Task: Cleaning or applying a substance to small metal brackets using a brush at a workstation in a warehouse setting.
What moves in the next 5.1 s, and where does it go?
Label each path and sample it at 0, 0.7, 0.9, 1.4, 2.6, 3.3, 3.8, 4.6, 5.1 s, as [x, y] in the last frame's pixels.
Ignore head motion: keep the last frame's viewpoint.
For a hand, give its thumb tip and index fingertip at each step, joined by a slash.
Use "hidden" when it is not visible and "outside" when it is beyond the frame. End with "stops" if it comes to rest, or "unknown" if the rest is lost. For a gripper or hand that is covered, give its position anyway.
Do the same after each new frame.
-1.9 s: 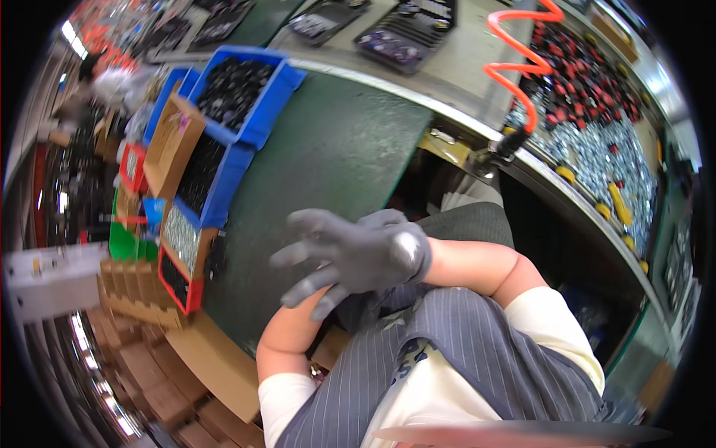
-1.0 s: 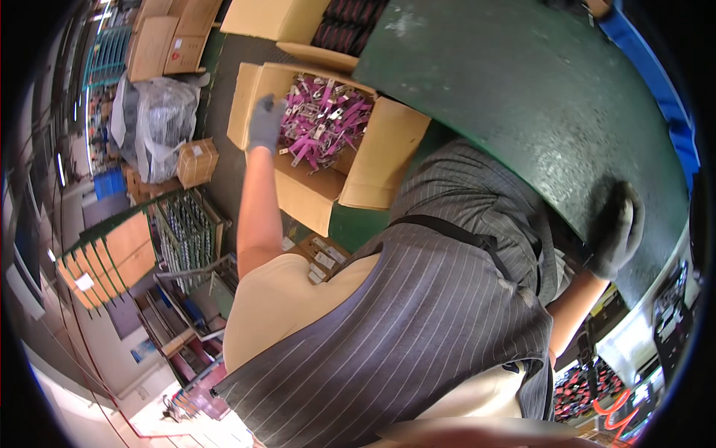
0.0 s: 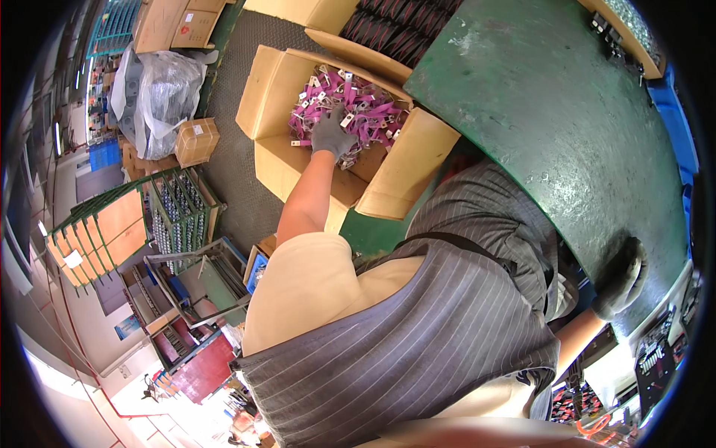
handful of purple metal brackets: hidden hidden hidden hidden [338, 125] [271, 109] [488, 2] [656, 173] [656, 173]
left hand: [358, 138]/[343, 106] [367, 140]/[350, 111] [367, 131]/[347, 109] [381, 153]/[353, 113] [356, 137]/[337, 118] [281, 105]/[270, 88] [513, 23]/outside unknown
right hand: [640, 260]/[639, 244] [636, 263]/[636, 245] [634, 262]/[634, 244] [631, 261]/[631, 244] [632, 262]/[630, 244] [631, 253]/[628, 235] [625, 256]/[626, 241] [625, 271]/[622, 253] [629, 269]/[626, 250]

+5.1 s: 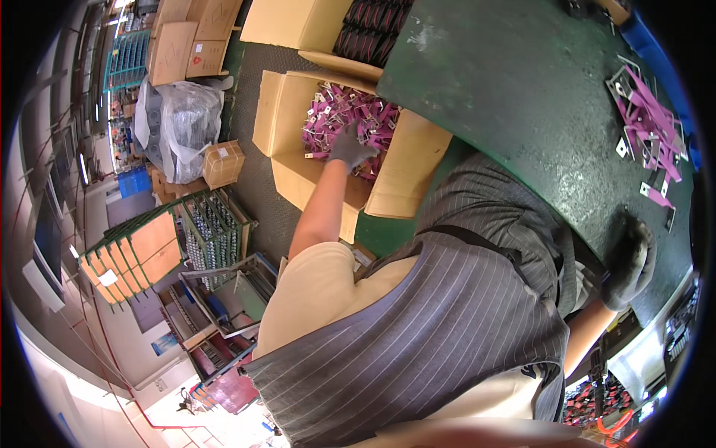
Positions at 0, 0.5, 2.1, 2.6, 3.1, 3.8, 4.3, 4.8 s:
left hand: [376, 147]/[356, 117] [398, 123]/[360, 114] [373, 148]/[355, 110] [375, 148]/[357, 112] [377, 148]/[357, 110] [375, 150]/[360, 119] [371, 138]/[359, 116] [346, 140]/[343, 125]

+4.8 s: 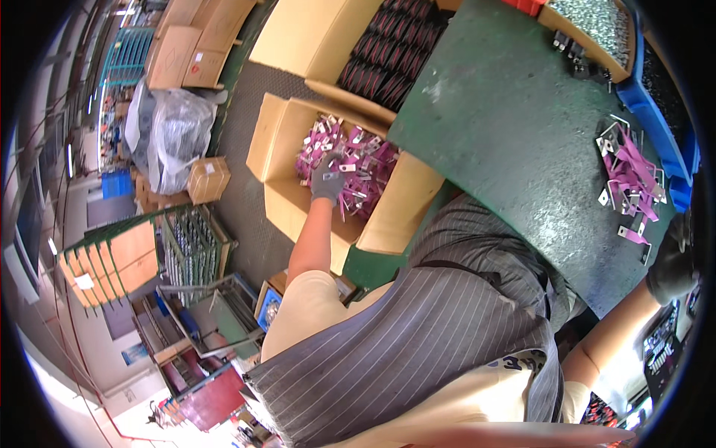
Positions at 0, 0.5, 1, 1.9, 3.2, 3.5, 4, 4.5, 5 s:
red-handled brush: hidden [689, 209] [681, 240] [643, 273] [626, 285] [627, 299] [616, 314] [623, 297] [618, 284]
handful of purple metal brackets: [331, 160] [304, 176] [295, 149] [589, 149] [619, 172] stops
small bunch of purple metal brackets: hidden hidden hidden hidden [567, 185] [568, 214] [566, 218] [517, 171] [530, 160]
left hand: [340, 172]/[338, 157] [311, 174]/[307, 163] [300, 148]/[293, 128] [583, 128]/[592, 94] [552, 199]/[549, 189] [557, 221]/[558, 214] [552, 226]/[555, 216] [533, 199]/[515, 168] [544, 175]/[527, 148]

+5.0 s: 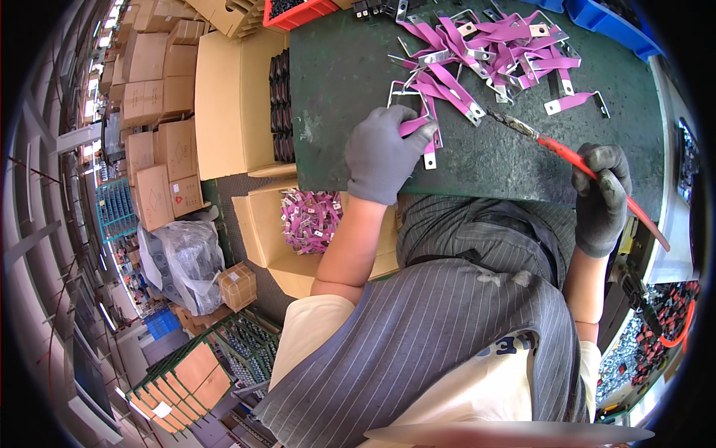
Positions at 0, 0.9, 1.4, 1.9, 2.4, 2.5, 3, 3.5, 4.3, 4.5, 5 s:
red-handled brush: [582, 164] [552, 169] [564, 172] [577, 148] [577, 148] [577, 150] [576, 149] [570, 159] [541, 185] [556, 180] [577, 147]
small bunch of purple metal brackets: [415, 127] [419, 156] [420, 162] [409, 118] [434, 91] [431, 87] [384, 115] [378, 116] [410, 165] [405, 162] [405, 93]
left hand: [434, 129]/[408, 119] [409, 171]/[418, 150] [408, 177]/[421, 159] [431, 127]/[412, 104] [463, 104]/[410, 54] [453, 105]/[412, 60] [398, 132]/[378, 94] [397, 122]/[381, 110] [427, 191]/[414, 168] [427, 192]/[411, 168] [428, 92]/[400, 94]
right hand: [608, 181]/[592, 159] [582, 192]/[566, 181] [587, 195]/[570, 186] [602, 159]/[588, 146] [607, 166]/[591, 150] [605, 165]/[590, 150] [605, 169]/[590, 151] [605, 173]/[587, 155] [563, 223]/[557, 199] [585, 212]/[573, 194] [604, 160]/[590, 144]

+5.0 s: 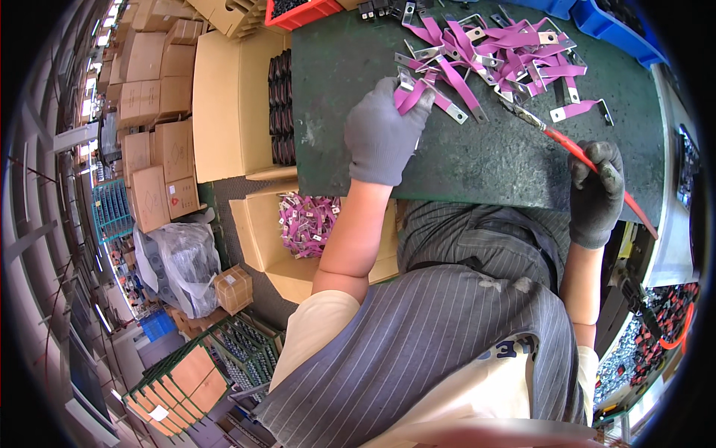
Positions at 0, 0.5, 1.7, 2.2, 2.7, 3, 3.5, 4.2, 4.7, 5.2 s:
red-handled brush: [582, 155] [579, 158] [577, 199] [584, 164] [587, 170] [571, 193] [587, 194] [594, 162] [588, 191] [573, 218]
small bunch of purple metal brackets: [411, 96] [398, 80] [417, 187] [389, 87] [400, 125] [416, 158] [408, 136] [420, 76] [417, 130] [415, 137]
left hand: [434, 96]/[405, 97] [417, 82]/[399, 79] [433, 202]/[432, 174] [407, 99]/[391, 84] [421, 147]/[415, 131] [434, 173]/[433, 159] [433, 162]/[425, 133] [441, 97]/[420, 69] [440, 140]/[433, 113] [432, 144]/[426, 113]
right hand: [608, 168]/[594, 151] [603, 168]/[588, 153] [601, 221]/[586, 207] [614, 176]/[595, 162] [621, 184]/[602, 170] [598, 235]/[585, 215] [613, 220]/[598, 204] [618, 175]/[603, 160] [608, 210]/[591, 194] [592, 253]/[585, 230]

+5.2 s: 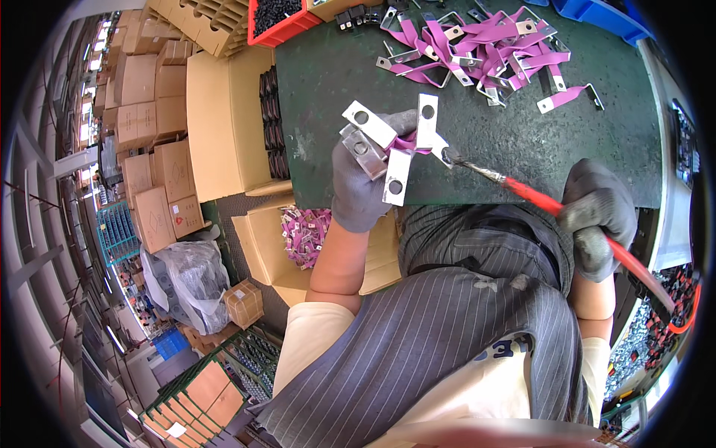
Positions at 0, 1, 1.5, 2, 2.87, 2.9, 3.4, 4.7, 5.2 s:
red-handled brush: [565, 213] [586, 159] [586, 158] [590, 160] [579, 213] [583, 214] [588, 200] [602, 154] [611, 151]
small bunch of purple metal brackets: [401, 144] [362, 43] [405, 45] [362, 77] [417, 132] [417, 132] [415, 132] hidden hidden
left hand: [418, 149]/[409, 119] [389, 60]/[379, 44] [402, 57]/[407, 29] [400, 91]/[394, 78] [439, 169]/[430, 131] [439, 169]/[429, 130] [431, 152]/[430, 125] unknown
right hand: [587, 248]/[579, 224] [609, 165]/[593, 155] [609, 163]/[592, 154] [622, 172]/[598, 159] [624, 245]/[601, 226] [626, 245]/[604, 227] [629, 230]/[602, 217] [628, 159]/[610, 149] [637, 160]/[622, 150]

